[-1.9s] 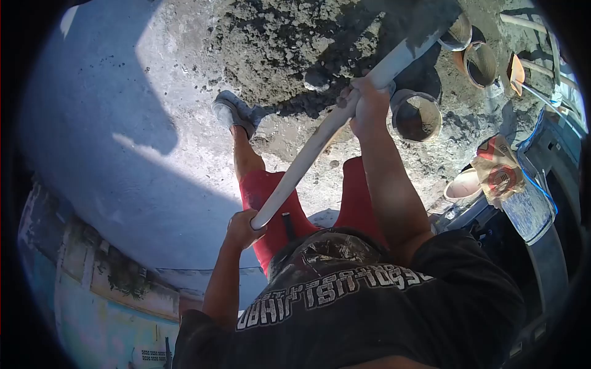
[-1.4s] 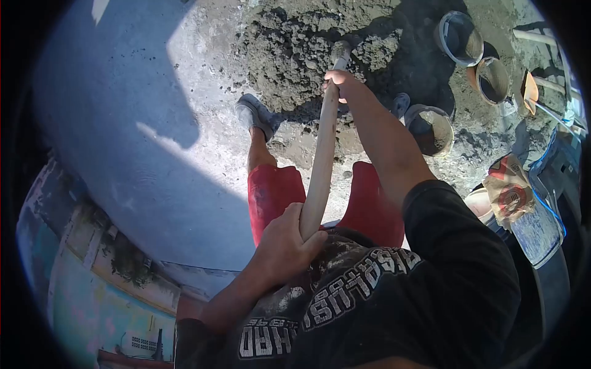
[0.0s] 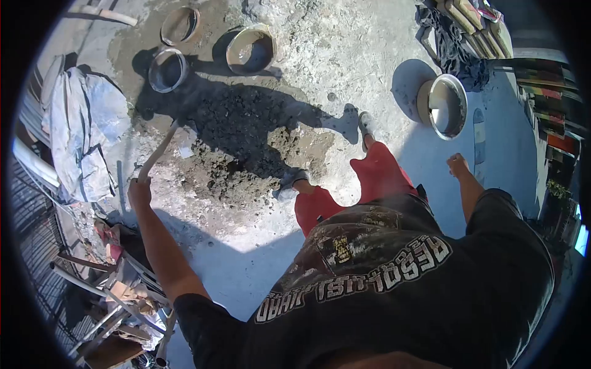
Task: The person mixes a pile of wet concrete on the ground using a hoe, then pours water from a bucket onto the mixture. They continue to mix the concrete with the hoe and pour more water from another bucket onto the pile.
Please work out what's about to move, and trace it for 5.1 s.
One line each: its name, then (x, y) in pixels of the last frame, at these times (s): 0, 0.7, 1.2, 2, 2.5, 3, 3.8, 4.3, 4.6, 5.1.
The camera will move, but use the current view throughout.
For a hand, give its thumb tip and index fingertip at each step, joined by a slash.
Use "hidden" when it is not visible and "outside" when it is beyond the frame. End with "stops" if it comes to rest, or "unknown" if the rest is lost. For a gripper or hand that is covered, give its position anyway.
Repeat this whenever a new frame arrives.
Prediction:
wooden-handled hoe: (159, 152) (137, 142) stops
bucket with yellow handle: (250, 50) (250, 50) (250, 49) (437, 43) (461, 93) (452, 93) (474, 60) (350, 50) (239, 86) (132, 109)
left hand: (147, 179)/(139, 182) (295, 78)/(286, 77) (277, 43)/(267, 48) (450, 60)/(448, 59) (454, 80)/(450, 78) (437, 63)/(429, 63) (422, 145)/(412, 146) (395, 245)/(389, 245) (413, 244)/(407, 243) (420, 241)/(416, 239)
right hand: (444, 162)/(445, 162) (450, 74)/(447, 74) (469, 132)/(469, 135) (450, 51)/(452, 60) (464, 103)/(466, 107) (454, 102)/(457, 101) (488, 78)/(482, 70) (387, 38)/(377, 28) (266, 55)/(256, 47) (132, 81)/(112, 71)

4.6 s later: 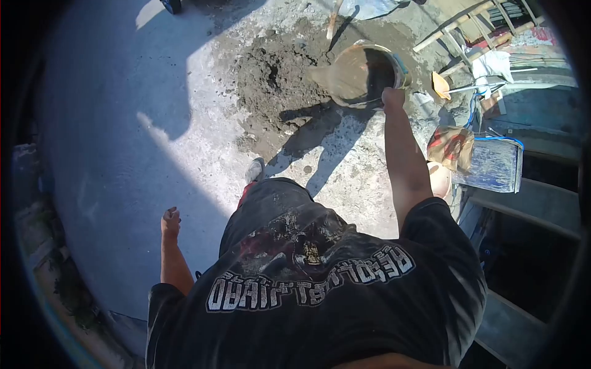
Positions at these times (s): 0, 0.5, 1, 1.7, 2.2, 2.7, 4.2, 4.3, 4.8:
wooden-handled hoe: (333, 18) (333, 18) (333, 18) (333, 18) (333, 18) (333, 18) (313, 47) (307, 79) (304, 97)
bucket with yellow handle: (366, 76) (382, 18) outside (442, 170) (341, 283) (365, 224) (380, 93) stops
left hand: (176, 212)/(176, 208) (174, 228)/(173, 226) (172, 220)/(172, 217) (162, 181)/(162, 176) (238, 165)/(238, 156) (176, 185)/(176, 183) (343, 34)/(334, 32) (337, 66)/(326, 63) (296, 112)/(292, 111)
right hand: (387, 90)/(390, 89) (406, 25)/(414, 21) outside (431, 197)/(433, 194) (336, 292)/(331, 294) (361, 236)/(359, 239) (346, 50)/(336, 58) (330, 47)/(325, 55) (293, 69)/(295, 68)

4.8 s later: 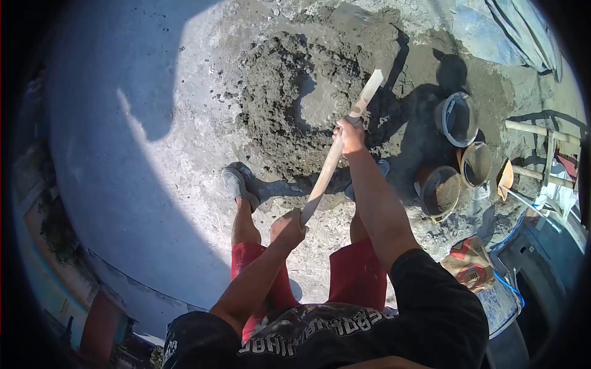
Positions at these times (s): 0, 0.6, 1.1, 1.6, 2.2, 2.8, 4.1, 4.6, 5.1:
wooden-handled hoe: (342, 143) (331, 141) (354, 131) (349, 176) (333, 148) (348, 141) (387, 161) (306, 189) (329, 138)
left hand: (302, 225)/(297, 217) (311, 255)/(306, 248) (319, 222)/(315, 215) (315, 277)/(312, 273) (329, 264)/(324, 255) (296, 251)/(294, 240) (329, 268)/(326, 254) (241, 294)/(236, 286) (309, 229)/(304, 221)
right hand: (337, 121)/(342, 120) (314, 151)/(329, 143) (342, 110)/(352, 109) (325, 186)/(340, 178) (316, 164)/(331, 154) (342, 97)/(348, 97) (383, 118)/(386, 119) (301, 171)/(310, 166) (325, 99)/(331, 99)

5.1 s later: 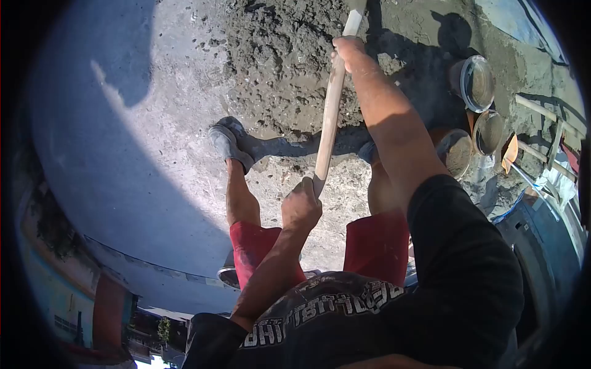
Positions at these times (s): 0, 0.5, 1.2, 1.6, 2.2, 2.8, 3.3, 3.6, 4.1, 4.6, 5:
wooden-handled hoe: (335, 88) (347, 120) (362, 148) (346, 113) (414, 110) (370, 161) (324, 156) (307, 167) (325, 131) (316, 92) (300, 204)
left hand: (319, 197)/(311, 187) (339, 255)/(333, 249) (340, 268)/(337, 263) (335, 221)/(329, 212) (358, 210)/(351, 198) (271, 279)/(267, 268) (239, 284)/(231, 265) (217, 299)/(213, 289) (336, 267)/(331, 263) (354, 223)/(346, 223) (297, 333)/(291, 320)
right hand: (335, 40)/(342, 42) (330, 108)/(340, 96) (348, 145)/(357, 134) (341, 70)/(351, 69) (425, 63)/(441, 69) (371, 136)/(389, 135) (342, 110)/(351, 116) (287, 158)/(311, 144) (313, 112)/(339, 95) (290, 39)/(311, 19) (291, 154)/(310, 140)

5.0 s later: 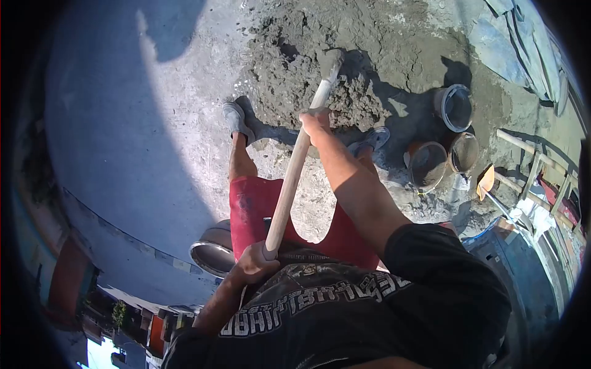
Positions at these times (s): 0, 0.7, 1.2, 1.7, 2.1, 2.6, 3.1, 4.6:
wooden-handled hoe: (303, 146) (307, 134) (380, 112) (355, 89) (363, 94) (346, 107) (338, 44) (344, 153)
white-rimmed bucket: (453, 108) (453, 108) (453, 108) (457, 107) (436, 109) (430, 113) stops
left hand: (277, 267)/(273, 256) (252, 221)/(249, 210) (302, 195)/(296, 189) (331, 189)/(320, 187) (346, 189)/(329, 183) (304, 226)/(295, 220) (310, 117)/(303, 113) (301, 252)/(298, 248)
right hand: (300, 116)/(315, 112) (316, 109)/(332, 111) (391, 88)/(393, 92) (443, 119)/(451, 116) (425, 122)/(426, 118) (331, 109)/(334, 113) (345, 20)/(346, 23) (333, 152)/(343, 151)

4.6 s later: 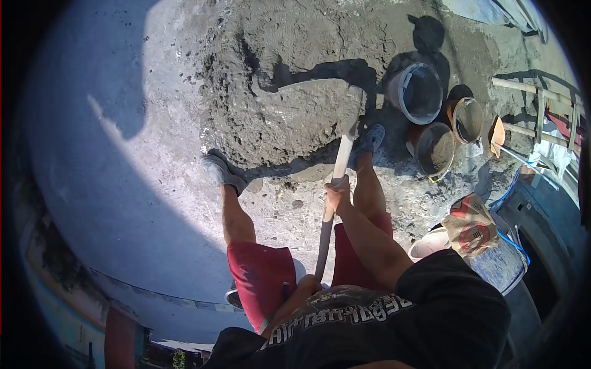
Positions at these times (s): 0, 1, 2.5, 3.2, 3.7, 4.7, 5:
wooden-handled hoe: (338, 175) (267, 224) (490, 252) (420, 164) (342, 105) (511, 257) (424, 174)
left hand: (324, 287)/(320, 283) (206, 333)/(199, 319) unknown
right hand: (325, 180)/(336, 174) (267, 195)/(271, 193) (432, 147)/(427, 147) (440, 144)/(441, 143) (334, 43)/(339, 45) (471, 155)/(467, 158) (441, 132)/(439, 133)

